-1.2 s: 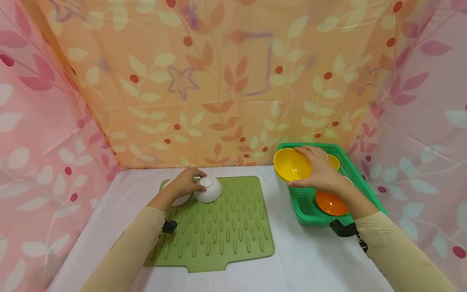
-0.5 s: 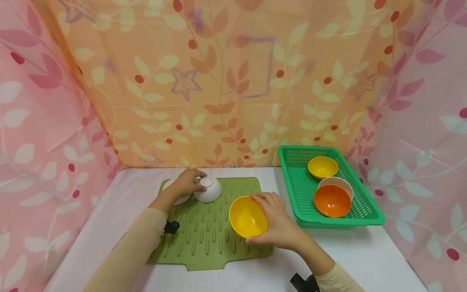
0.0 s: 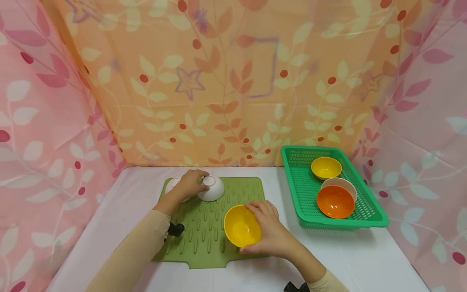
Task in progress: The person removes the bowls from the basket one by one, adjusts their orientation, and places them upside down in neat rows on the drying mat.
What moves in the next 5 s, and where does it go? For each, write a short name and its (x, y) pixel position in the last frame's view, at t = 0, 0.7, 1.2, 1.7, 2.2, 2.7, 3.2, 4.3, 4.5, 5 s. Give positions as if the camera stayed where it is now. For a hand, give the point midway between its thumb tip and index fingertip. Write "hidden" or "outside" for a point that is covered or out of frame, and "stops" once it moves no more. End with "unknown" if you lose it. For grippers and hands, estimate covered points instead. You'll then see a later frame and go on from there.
yellow bowl: (243, 226) (242, 225) (243, 224) (240, 223) (236, 218) (239, 223) (239, 220) (239, 204) (241, 193) (242, 185)
left hand: (207, 182) (215, 214) (226, 227) (228, 227) (227, 226) (229, 232) (228, 222) (230, 207) (232, 195) (235, 186)
right hand: (242, 230) (241, 229) (242, 228) (240, 227) (247, 213) (243, 223) (243, 221) (245, 206) (246, 194) (246, 186)

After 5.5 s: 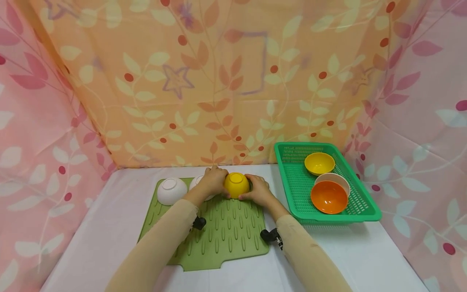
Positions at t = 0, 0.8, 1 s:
left hand: (229, 188) (237, 178) (237, 179)

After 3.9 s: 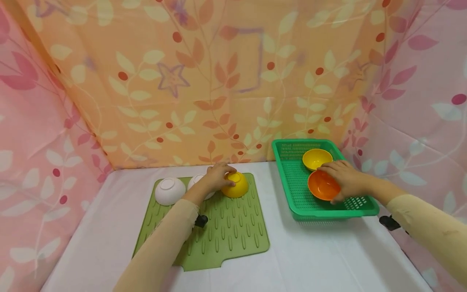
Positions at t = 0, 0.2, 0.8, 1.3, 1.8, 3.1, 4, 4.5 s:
orange bowl: (325, 185) (322, 182) (311, 172) (277, 186) (254, 214) (243, 223) (239, 222) (236, 221)
left hand: (236, 178) (236, 178) (235, 179) (235, 179) (235, 179) (221, 222) (227, 230) (223, 225)
right hand: (325, 187) (322, 184) (309, 175) (275, 189) (251, 216) (240, 225) (236, 225) (240, 219)

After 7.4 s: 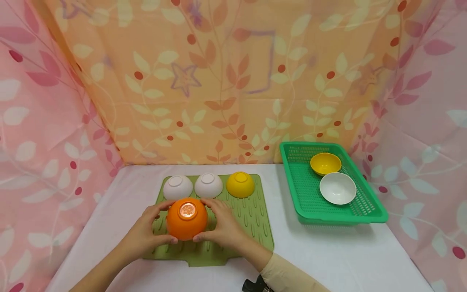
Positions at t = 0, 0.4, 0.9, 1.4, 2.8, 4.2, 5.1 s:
orange bowl: (187, 219) (170, 219) stops
left hand: (175, 222) (158, 223) (157, 225) (158, 218) (166, 216) stops
right hand: (193, 219) (175, 219) (173, 222) (173, 222) (180, 206) (331, 185) (339, 187)

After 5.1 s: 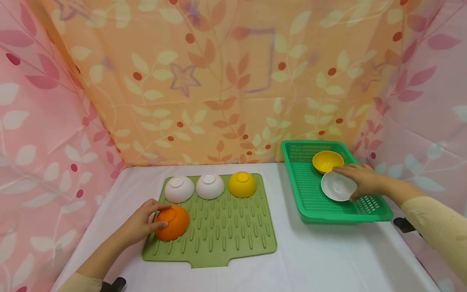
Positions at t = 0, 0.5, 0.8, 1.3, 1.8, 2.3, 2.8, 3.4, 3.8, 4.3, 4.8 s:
white bowl: (339, 185) (339, 187) (340, 185) (334, 169) (303, 180) (264, 207) (242, 225) (241, 224) (237, 227) (235, 228) (231, 223)
left hand: (168, 218) (168, 218) (168, 218) (168, 218) (167, 218) (167, 218) (168, 220) (189, 208) (219, 230) (222, 234) (219, 227)
right hand: (342, 186) (342, 188) (343, 187) (336, 171) (304, 183) (264, 211) (244, 229) (242, 228) (238, 232) (237, 234) (242, 217)

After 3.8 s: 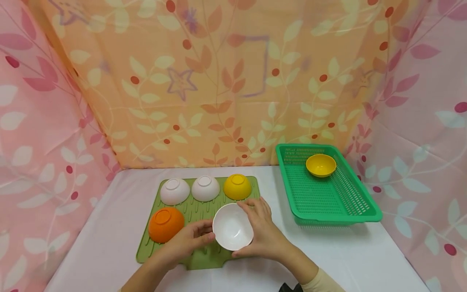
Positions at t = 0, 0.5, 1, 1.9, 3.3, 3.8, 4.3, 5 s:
white bowl: (233, 226) (230, 228) (226, 222) (230, 224) (211, 215) (202, 215) stops
left hand: (215, 230) (217, 234) (215, 227) (220, 235) (199, 218) (191, 219) (191, 222) (197, 211)
right hand: (234, 231) (232, 233) (237, 217) (235, 224) (217, 217) (207, 217) stops

